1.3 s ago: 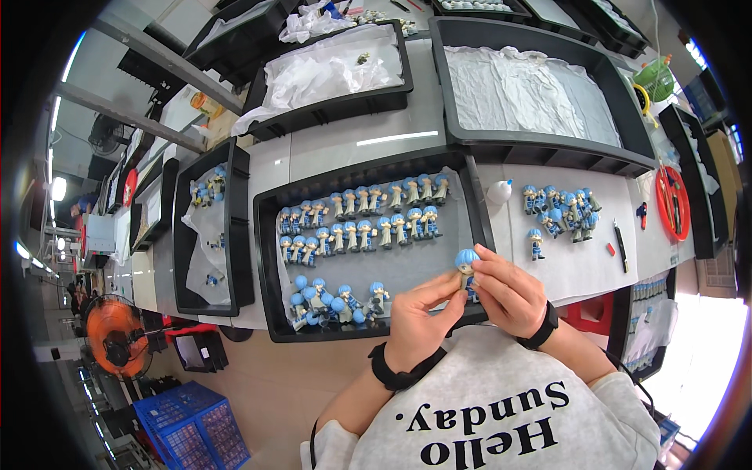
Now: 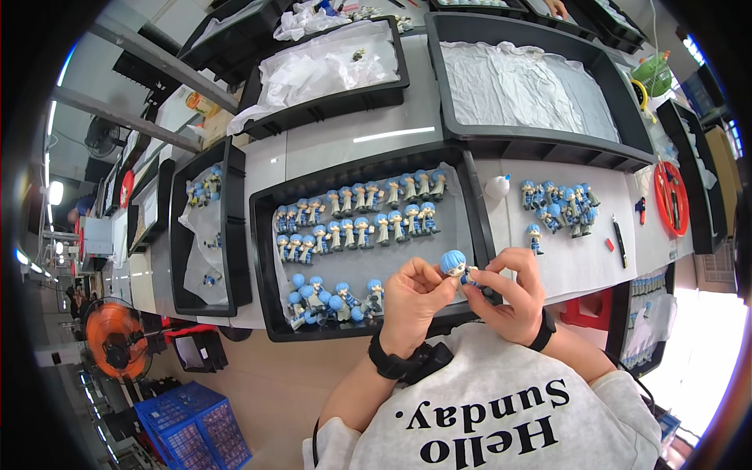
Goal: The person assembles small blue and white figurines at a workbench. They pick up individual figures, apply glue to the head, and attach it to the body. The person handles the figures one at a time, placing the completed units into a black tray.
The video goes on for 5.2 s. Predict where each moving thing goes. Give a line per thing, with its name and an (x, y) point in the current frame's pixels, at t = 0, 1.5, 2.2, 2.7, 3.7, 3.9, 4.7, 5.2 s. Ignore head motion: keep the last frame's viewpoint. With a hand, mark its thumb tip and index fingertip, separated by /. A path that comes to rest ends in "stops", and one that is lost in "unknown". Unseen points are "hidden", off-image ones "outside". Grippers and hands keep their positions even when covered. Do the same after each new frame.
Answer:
blue-haired figurine: (461, 270) (457, 258) (450, 253) (445, 248) (443, 249) (446, 249) (447, 248) (454, 245)
left hand: (453, 282)/(442, 276) (453, 273)/(442, 234) (444, 268)/(436, 232) (435, 258)/(436, 228) (430, 256)/(439, 229) (432, 257)/(439, 228) (438, 255)/(443, 228) (443, 251)/(447, 229)
right hand: (474, 286)/(479, 273) (461, 283)/(469, 269) (463, 269)/(466, 264) (457, 267)/(458, 257) (453, 274)/(456, 261) (455, 271)/(458, 255) (459, 266)/(461, 254) (461, 265)/(463, 251)

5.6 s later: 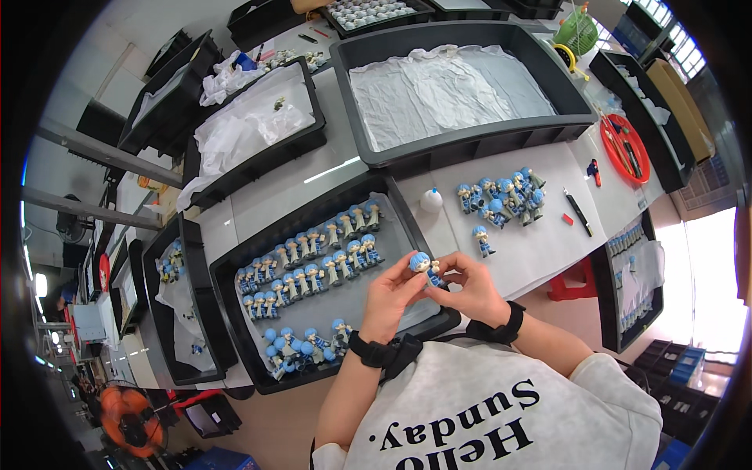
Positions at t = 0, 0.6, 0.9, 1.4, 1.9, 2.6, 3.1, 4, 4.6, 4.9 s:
blue-haired figurine: (427, 269) (497, 243) (481, 249) (481, 249) (481, 249) hidden hidden hidden hidden hidden
bunch of blue-haired figurines: (305, 349) (305, 349) (305, 349) (305, 349) (300, 355) (317, 341) (289, 352) (295, 349) (300, 348) (305, 347)
left hand: (421, 276)/(418, 254) (424, 313)/(424, 295) (302, 332)/(288, 320) (301, 342)/(280, 339) (306, 366)/(292, 350) (313, 347)/(303, 334) (292, 362)/(287, 359) (303, 344)/(280, 331) (313, 338)/(289, 332) (312, 336)/(287, 330)
right hand: (432, 287)/(438, 270) (505, 246)/(511, 236) (519, 236)/(522, 226) (355, 340)/(338, 336) (367, 323)/(355, 303) (355, 338)/(349, 317) (340, 331)/(330, 322) (306, 333)/(312, 326) (298, 331)/(307, 341) (300, 329)/(310, 337)

